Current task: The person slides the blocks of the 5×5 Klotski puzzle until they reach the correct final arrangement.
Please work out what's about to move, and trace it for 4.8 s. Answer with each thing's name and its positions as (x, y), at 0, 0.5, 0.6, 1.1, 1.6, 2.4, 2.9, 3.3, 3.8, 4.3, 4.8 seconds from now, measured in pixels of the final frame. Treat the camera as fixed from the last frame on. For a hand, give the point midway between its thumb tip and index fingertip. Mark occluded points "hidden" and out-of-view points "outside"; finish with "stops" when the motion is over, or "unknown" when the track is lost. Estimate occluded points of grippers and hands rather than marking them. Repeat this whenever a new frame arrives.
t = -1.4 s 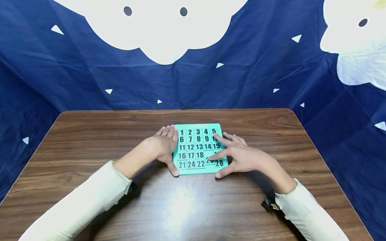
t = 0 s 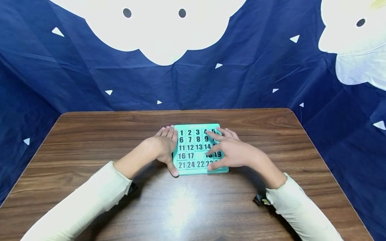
number 23 tile: (210, 164) (210, 164) (210, 164) (210, 164) (210, 164) (201, 165) stops
number 18 tile: (209, 155) (209, 156) (209, 156) (209, 156) (209, 156) (209, 156) (210, 163) stops
number 17 tile: (191, 156) (200, 155) (200, 156) (200, 156) (200, 156) (200, 156) (200, 156) (201, 155) (210, 155) stops
number 24 tile: (191, 165) (191, 165) (191, 165) (191, 156) (191, 156) (191, 156) (191, 156) (191, 156) (191, 156) (200, 156) (200, 155)
number 22 tile: (201, 164) (201, 164) (201, 164) (201, 164) (192, 165) (191, 165) (191, 165) (191, 165) (191, 165) (191, 165) (191, 160)
right hand: (201, 163) (195, 167) (193, 170) (189, 169) (193, 177) (200, 175) (207, 172) (200, 169) (202, 166) (197, 166) (191, 171)

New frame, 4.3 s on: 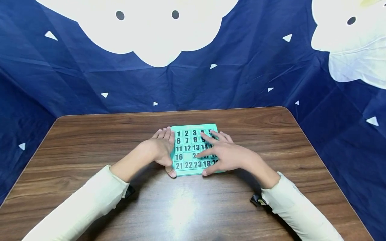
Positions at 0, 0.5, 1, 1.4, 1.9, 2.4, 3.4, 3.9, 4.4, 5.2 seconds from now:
number 23 tile: (198, 164) (198, 164) (198, 164) (189, 165) (186, 166) stops
number 18 tile: (207, 163) (207, 163) (207, 163) (207, 163) (207, 163) (207, 163) (206, 164) (203, 156) (198, 156) (198, 156)
number 17 tile: (206, 155) (206, 155) (206, 155) (206, 155) (206, 155) (206, 155) (186, 157) stops
number 24 tile: (197, 156) (197, 155) (197, 155) (197, 155) (197, 159) (197, 164) (197, 164) (197, 164) (206, 164) (206, 164)
number 22 tile: (188, 165) (188, 161) (188, 156) stops
right hand: (194, 167) (187, 171) (197, 173) (191, 173) (196, 173) (201, 168) (202, 172) (199, 168) (202, 173) (189, 170)

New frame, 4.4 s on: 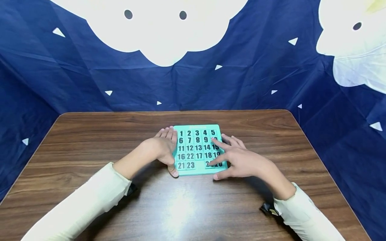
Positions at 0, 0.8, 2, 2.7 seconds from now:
number 22 tile: (190, 156) (190, 157) (190, 165) (190, 165)
right hand: (205, 173) (192, 170) (195, 167) (203, 165)

